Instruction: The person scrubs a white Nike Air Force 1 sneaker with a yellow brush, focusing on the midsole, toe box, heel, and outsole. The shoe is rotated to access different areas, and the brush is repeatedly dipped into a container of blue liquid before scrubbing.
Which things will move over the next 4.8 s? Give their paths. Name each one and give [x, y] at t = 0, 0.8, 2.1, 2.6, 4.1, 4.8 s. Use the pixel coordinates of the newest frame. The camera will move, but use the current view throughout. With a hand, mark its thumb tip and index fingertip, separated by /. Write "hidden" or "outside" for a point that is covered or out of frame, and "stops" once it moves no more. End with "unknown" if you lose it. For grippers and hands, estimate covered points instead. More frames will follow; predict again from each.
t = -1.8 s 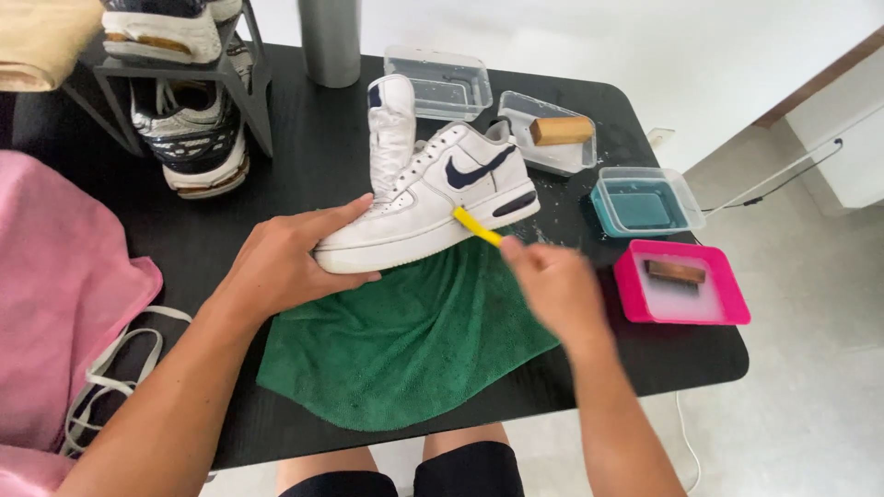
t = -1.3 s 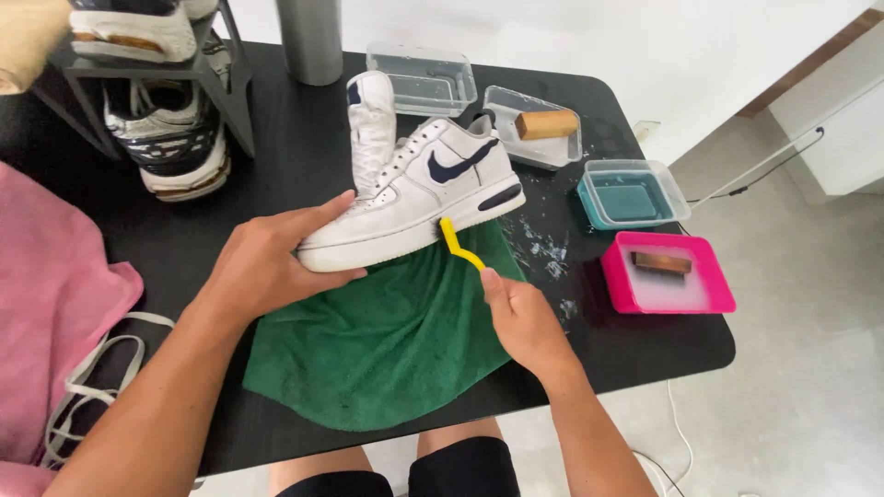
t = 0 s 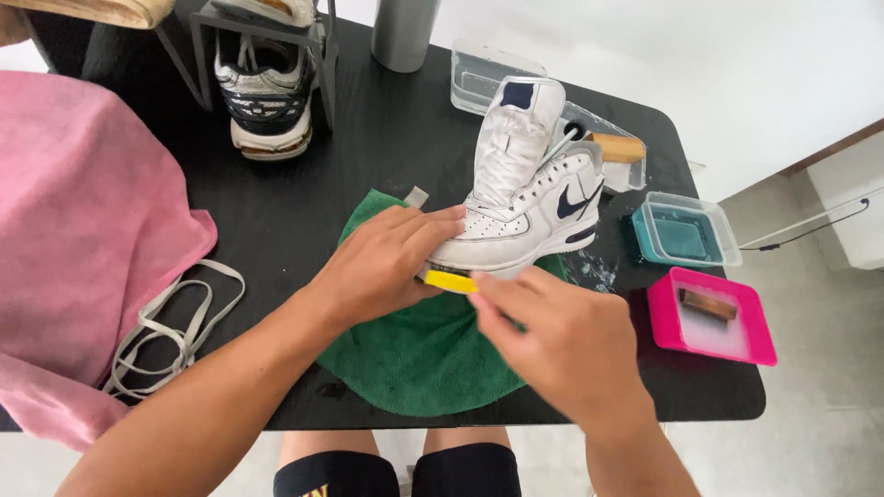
white Nike sneaker: [522, 207] [528, 208] [493, 187] [492, 184] [484, 184] [503, 178]
yellow brush with black bristles: [472, 287] [466, 286] [593, 254] [612, 240] [614, 184] [552, 268]
black shoe tree with metal rod: [562, 144] [557, 142] [598, 129] [596, 123] hidden [615, 245]
left hand: [452, 281]/[456, 231] [457, 281]/[460, 224] [395, 233]/[432, 183] [396, 235]/[425, 181] [402, 192]/[346, 100] [498, 161]/[513, 14]
right hand: [483, 294]/[473, 280] [461, 292]/[470, 301] [571, 243]/[576, 243] [589, 230]/[598, 235] [594, 183]/[584, 207] [556, 223]/[542, 227]

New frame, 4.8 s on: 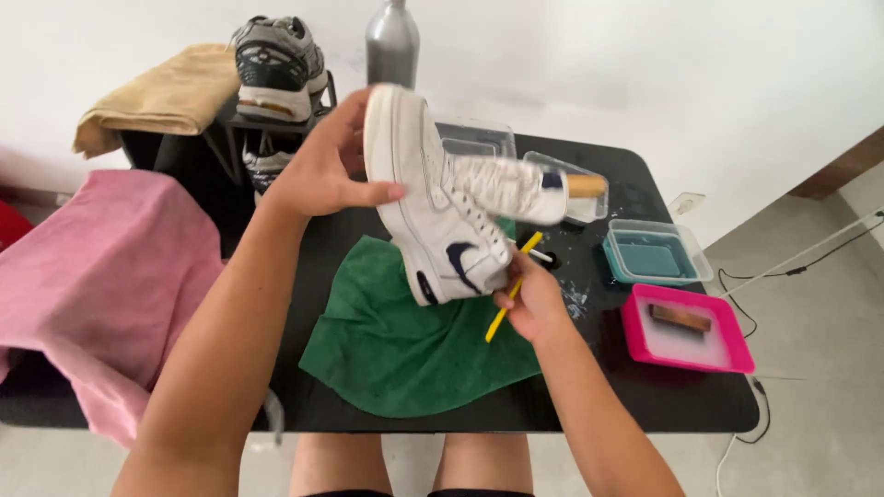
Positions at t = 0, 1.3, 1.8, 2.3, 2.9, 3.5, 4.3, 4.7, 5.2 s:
white Nike sneaker: [442, 210] [452, 200] [471, 203] [475, 209] [479, 208] [481, 209] [479, 210] [480, 201] [450, 198]
yellow brush with black bristles: [512, 287] [533, 172] [521, 168] [510, 187] [498, 193] [498, 203] [506, 178] [494, 212] [635, 152]
black shoe tree with metal rod: [539, 255] hidden hidden hidden hidden hidden hidden hidden [557, 235]
left hand: [403, 192]/[404, 98] [429, 224]/[438, 103] [462, 236]/[456, 124] [472, 244]/[466, 128] [468, 237]/[465, 126] [468, 240]/[467, 128] [475, 240]/[459, 118] [467, 243]/[459, 119] [423, 220]/[419, 111]
right hand: [511, 247]/[500, 252] [516, 171]/[514, 161] [520, 180]/[519, 152] [505, 204]/[501, 177] [505, 206]/[518, 218] [501, 218]/[506, 220] [502, 186]/[510, 184] [494, 203]/[507, 238] [645, 169]/[633, 133]

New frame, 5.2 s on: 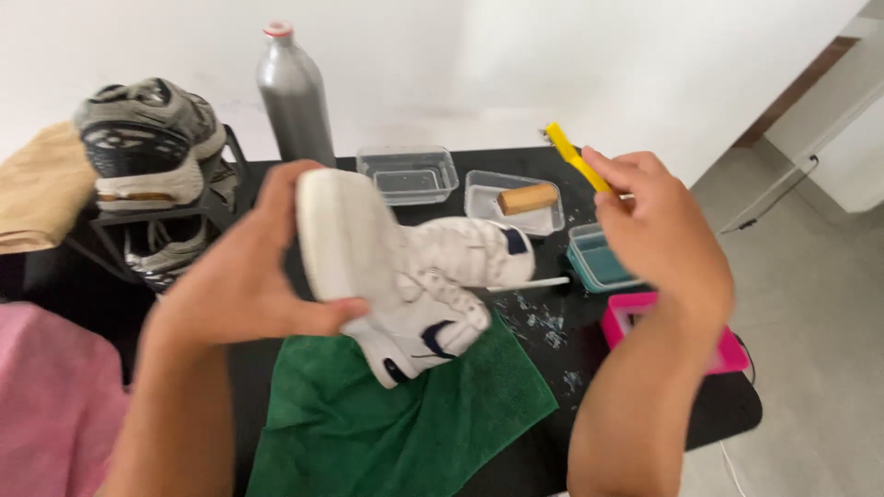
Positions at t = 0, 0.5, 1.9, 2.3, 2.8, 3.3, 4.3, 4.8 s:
white Nike sneaker: [389, 276] [379, 273] [334, 289] [350, 305] [322, 287] [324, 293] [331, 298] [376, 303]
yellow brush with black bristles: [591, 173] [563, 207] [592, 340] [537, 340] [487, 365] [451, 369] [463, 362] [504, 370]
black shoe tree with metal rod: [528, 284] [528, 284] [511, 353] [474, 353] [429, 347] hidden hidden [440, 383]
left hand: [361, 314]/[329, 177] [330, 302]/[306, 171] [261, 312]/[273, 188] [271, 326]/[292, 190] [257, 292]/[272, 176] [251, 285]/[269, 172] [313, 307]/[280, 162] [376, 307]/[328, 143]
right hand: [607, 192]/[584, 149] [540, 232]/[562, 226] [562, 360]/[608, 368] [502, 358]/[539, 357] [445, 346]/[438, 341] [419, 331]/[429, 297] [422, 372]/[429, 386] [457, 388]/[463, 375]

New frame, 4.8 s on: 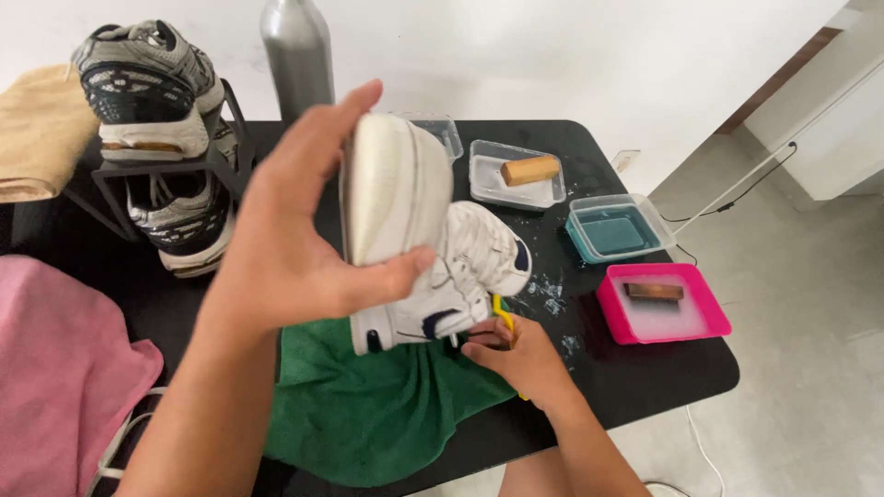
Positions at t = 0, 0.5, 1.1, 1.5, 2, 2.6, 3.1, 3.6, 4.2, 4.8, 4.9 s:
white Nike sneaker: [421, 248] [419, 248] [357, 244] [381, 247] [382, 248] [392, 237] [372, 239] [382, 233] [396, 218] [378, 213] [380, 214]
yellow brush with black bristles: [510, 331] [496, 329] [460, 335] [494, 329] [580, 355] [497, 350] [443, 324] [528, 179] [507, 193] [532, 208] [533, 203]
black shoe tree with metal rod: [454, 340] [459, 334] [421, 345] [428, 352] [480, 347] hidden hidden hidden hidden hidden hidden
green towel: [380, 393] [380, 393] [380, 393] [380, 393] [436, 379] [444, 355] stops
left hand: [422, 252]/[378, 85] [417, 258]/[346, 50] [372, 258]/[306, 27] [397, 263]/[343, 50] [375, 257]/[312, 29] [374, 236]/[287, 17] [374, 266]/[330, 49] [351, 242]/[326, 53] [336, 225]/[343, 76] [297, 153]/[346, 72] [299, 159]/[349, 72]
right hand: [465, 348]/[470, 336] [456, 343]/[510, 352] [411, 358]/[412, 351] [444, 357]/[458, 337] [571, 378]/[589, 388] [462, 363]/[505, 371] [409, 352]/[426, 352] [532, 185]/[532, 182] [512, 197]/[512, 192] [533, 208]/[536, 199] [530, 201]/[539, 193]

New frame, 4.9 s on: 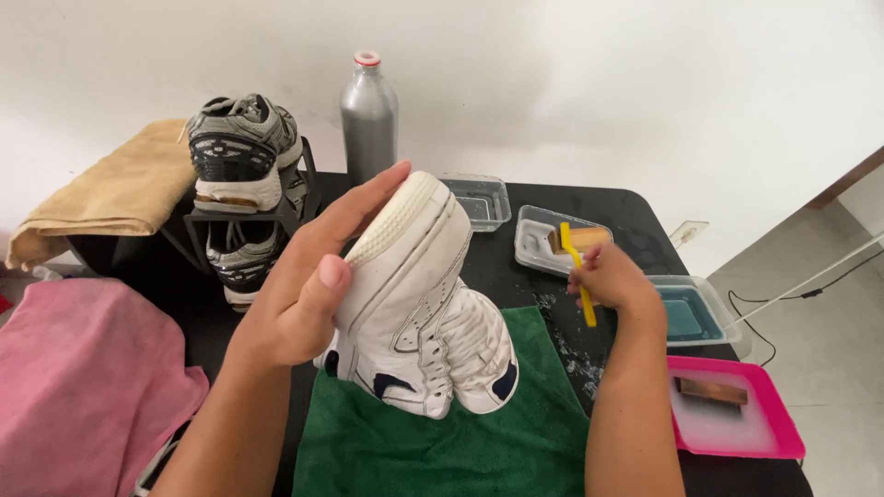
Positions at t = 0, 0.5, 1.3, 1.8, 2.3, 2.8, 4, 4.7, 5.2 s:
white Nike sneaker: [409, 304] [418, 304] [419, 295] [429, 310] [422, 305] [424, 299] [416, 292] [452, 311] [458, 314]
yellow brush with black bristles: [579, 273] [578, 263] [558, 198] [519, 293] [534, 259] [472, 322] [464, 297] [488, 339] [617, 261]
left hand: [340, 259]/[400, 168] [348, 259]/[401, 168] [393, 267]/[397, 154] [423, 262]/[412, 161] [425, 257]/[414, 160] [411, 250]/[405, 158] [398, 238]/[395, 156] [396, 312]/[442, 185] [488, 367]/[444, 182]
right hand: [576, 271]/[586, 264] [578, 265]/[585, 256] [569, 217]/[554, 188] [506, 310]/[510, 287] [519, 263]/[531, 271] [471, 328]/[485, 342] [466, 315]/[477, 334] [493, 359]/[518, 395] [624, 269]/[619, 252]

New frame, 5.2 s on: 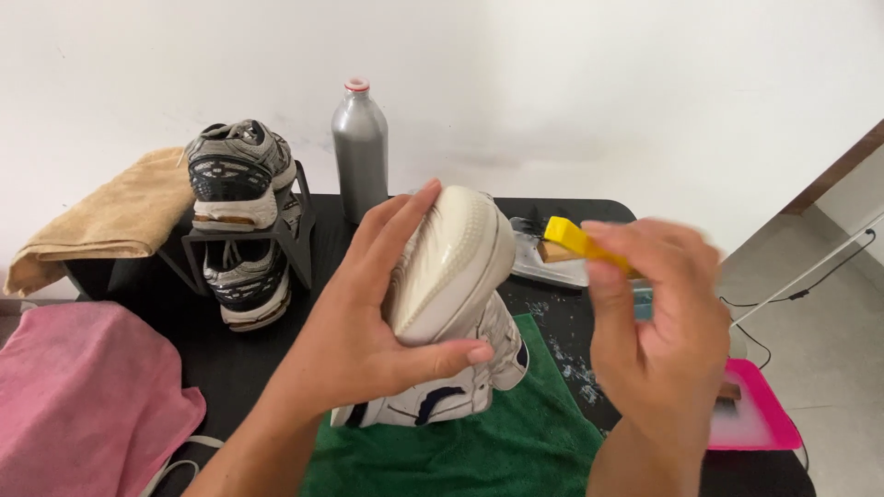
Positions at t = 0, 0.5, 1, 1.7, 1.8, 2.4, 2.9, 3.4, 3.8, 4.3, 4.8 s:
white Nike sneaker: [453, 306] [477, 327] [463, 341] [464, 359] [470, 352] [470, 368] [461, 362] [466, 348] [464, 347] [497, 375] [431, 364]
yellow brush with black bristles: [597, 250] [575, 298] [535, 338] [588, 294] [595, 261] [603, 309] [584, 343] [575, 263] [578, 279] [616, 319] [551, 276]
left hand: [484, 355]/[435, 185] [490, 366]/[461, 214] [444, 376]/[468, 231] [448, 409]/[476, 255] [461, 399]/[483, 249] [451, 411]/[482, 257] [446, 405]/[473, 252] [450, 383]/[479, 226] [475, 364]/[486, 235] [501, 455]/[531, 282] [374, 352]/[438, 270]
right hand: [603, 257]/[598, 242] [547, 307]/[538, 305] [528, 342]/[520, 322] [569, 305]/[548, 306] [576, 269]/[564, 266] [558, 341]/[573, 325] [518, 398]/[533, 354] [558, 268]/[565, 262] [555, 274]/[558, 270] [595, 317]/[599, 306] [522, 267]/[540, 296]

